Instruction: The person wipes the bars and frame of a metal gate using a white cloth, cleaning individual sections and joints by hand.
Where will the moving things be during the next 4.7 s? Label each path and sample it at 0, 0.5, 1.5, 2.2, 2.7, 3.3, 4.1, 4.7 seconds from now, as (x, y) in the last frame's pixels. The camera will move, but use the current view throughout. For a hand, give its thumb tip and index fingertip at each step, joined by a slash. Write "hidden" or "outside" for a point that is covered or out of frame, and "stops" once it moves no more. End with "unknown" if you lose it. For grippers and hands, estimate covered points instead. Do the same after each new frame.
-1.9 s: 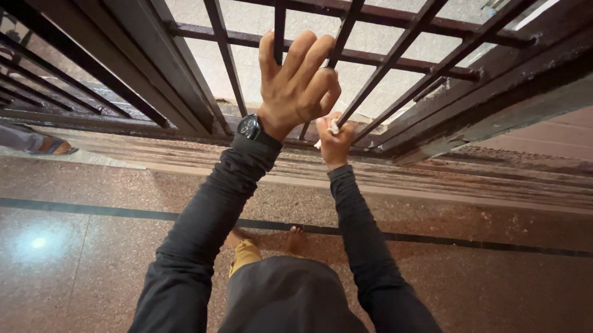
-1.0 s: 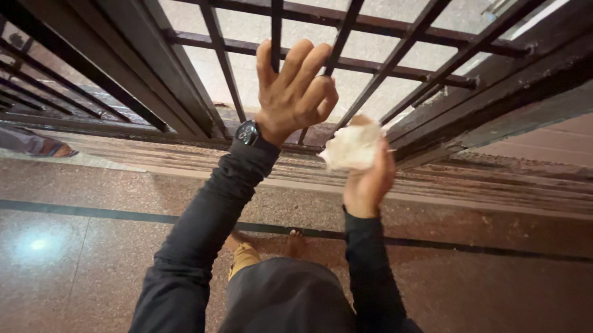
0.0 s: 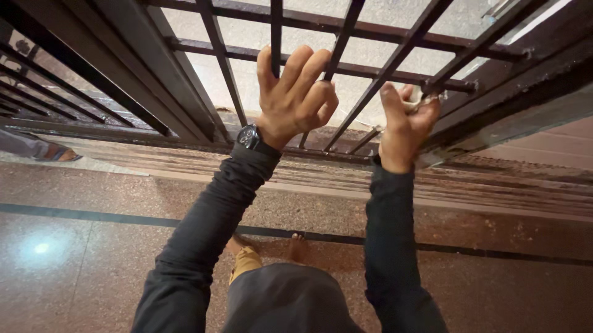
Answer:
white cloth: (410, 100) (414, 102) (355, 143) (377, 144) (456, 111) (426, 155) (461, 132) (439, 129)
right hand: (389, 87)/(406, 101) (388, 87)/(399, 111) (347, 131)/(353, 145) (394, 139)/(394, 127) (470, 113)/(487, 96) (454, 142)/(438, 139) (464, 118)/(473, 128) (464, 137)/(456, 119)

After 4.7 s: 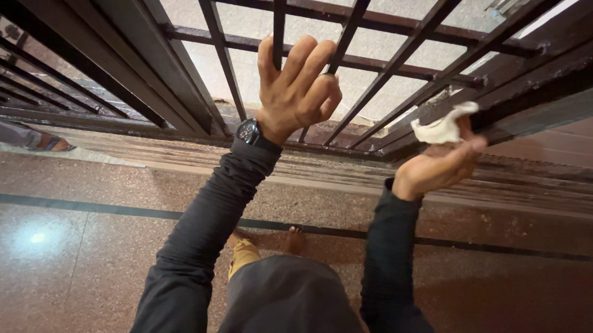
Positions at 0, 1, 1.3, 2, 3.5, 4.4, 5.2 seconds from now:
white cloth: (444, 126) (460, 97) (457, 99) (398, 129) (433, 107) (373, 156) (424, 94)
right hand: (470, 134)/(462, 116) (456, 85)/(441, 100) (448, 87)/(436, 100) (395, 120)/(386, 130) (428, 101)/(423, 96) (375, 157)/(379, 147) (412, 83)/(402, 95)

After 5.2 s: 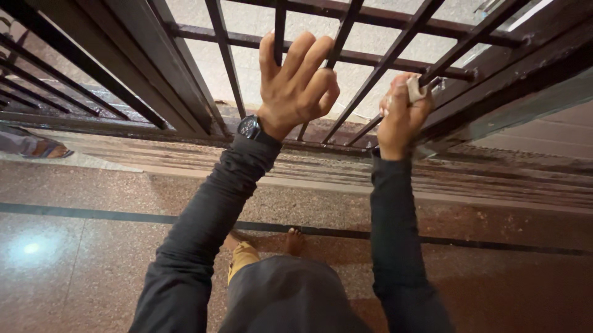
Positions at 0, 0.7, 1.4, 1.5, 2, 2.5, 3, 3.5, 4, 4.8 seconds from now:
white cloth: (415, 90) (397, 105) (361, 131) (372, 122) (400, 99) (372, 122) (355, 142) (365, 131) (378, 80) (366, 93)
right hand: (404, 79)/(395, 92) (379, 94)/(381, 111) (347, 124)/(356, 126) (353, 112)/(361, 114) (383, 81)/(387, 106) (362, 108)/(363, 125) (352, 134)/(353, 132) (375, 122)/(373, 111) (351, 61)/(351, 86) (345, 78)/(349, 96)

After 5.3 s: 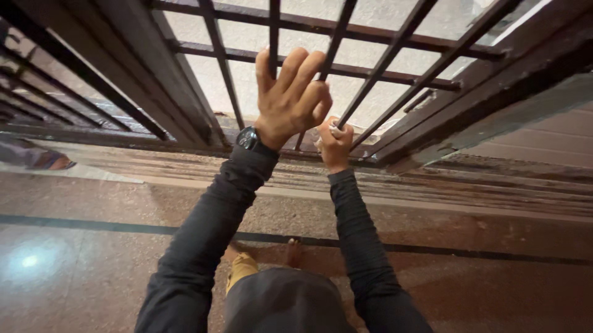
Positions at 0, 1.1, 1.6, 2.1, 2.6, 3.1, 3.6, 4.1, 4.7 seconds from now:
white cloth: (335, 130) (351, 106) (325, 136) (323, 156) (336, 115) (331, 100) (333, 97) (326, 96) hidden
left hand: (318, 78)/(314, 89) (322, 81)/(317, 89) (317, 80)/(315, 88) (320, 84)/(314, 91) (330, 119)/(326, 65) (339, 120)/(334, 70) (339, 109)/(331, 73) (337, 109)/(332, 74) (336, 94)/(329, 79)
right hand: (321, 122)/(325, 134) (338, 96)/(339, 106) (314, 127)/(317, 135) (321, 149)/(324, 139) (334, 113)/(338, 100) (337, 84)/(342, 72) (317, 101)/(332, 88) (302, 95)/(308, 95) (285, 118)/(310, 101)

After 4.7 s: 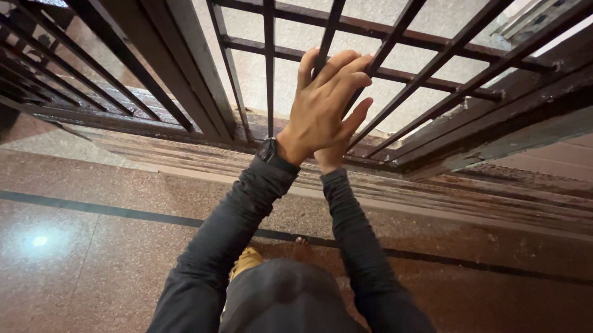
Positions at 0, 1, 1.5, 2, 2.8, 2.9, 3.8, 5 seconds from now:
white cloth: hidden (359, 138) (281, 113) (294, 118) (291, 93) (288, 100) (302, 114) (309, 82)
left hand: (371, 98)/(365, 83) (358, 142)/(340, 109) (299, 107)/(273, 111) (306, 110)/(293, 113) (306, 82)/(299, 75) (288, 88)/(295, 73) (312, 109)/(313, 111) (331, 74)/(316, 92)
right hand: (310, 118)/(337, 103) (360, 139)/(363, 134) (416, 71)/(464, 56) (391, 82)/(436, 72) (387, 83)/(426, 71) (386, 84)/(425, 70) (386, 85)/(423, 72) (377, 70)/(386, 61)

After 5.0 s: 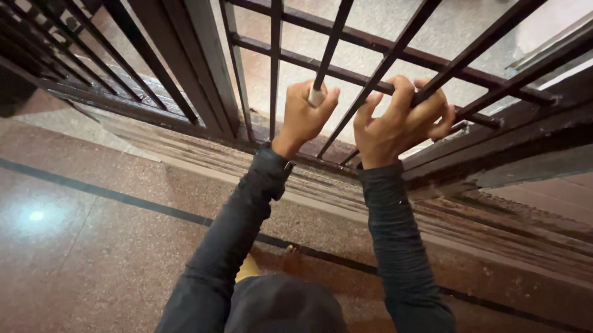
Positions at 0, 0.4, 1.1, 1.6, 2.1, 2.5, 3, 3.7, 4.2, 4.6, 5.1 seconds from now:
white cloth: (316, 95) (306, 124) (304, 143) (299, 132) (247, 96) (281, 109) (287, 95) (275, 128) (275, 144) (225, 117) (235, 81)
left hand: (338, 90)/(321, 106) (324, 121)/(312, 132) (318, 141)/(308, 147) (300, 135)/(303, 125) (218, 101)/(219, 73) (279, 116)/(270, 83) (283, 78)/(291, 78) (285, 114)/(283, 124) (278, 141)/(279, 131) (203, 119)/(207, 96) (242, 88)/(230, 60)
right hand: (382, 91)/(392, 83) (385, 94)/(395, 87) (395, 96)/(403, 85) (395, 94)/(406, 86) (395, 94)/(406, 89) (395, 96)/(403, 89) (396, 99)/(403, 89) (393, 98)/(401, 88) (393, 99)/(400, 92) (392, 100)/(403, 89) (397, 100)/(406, 91)

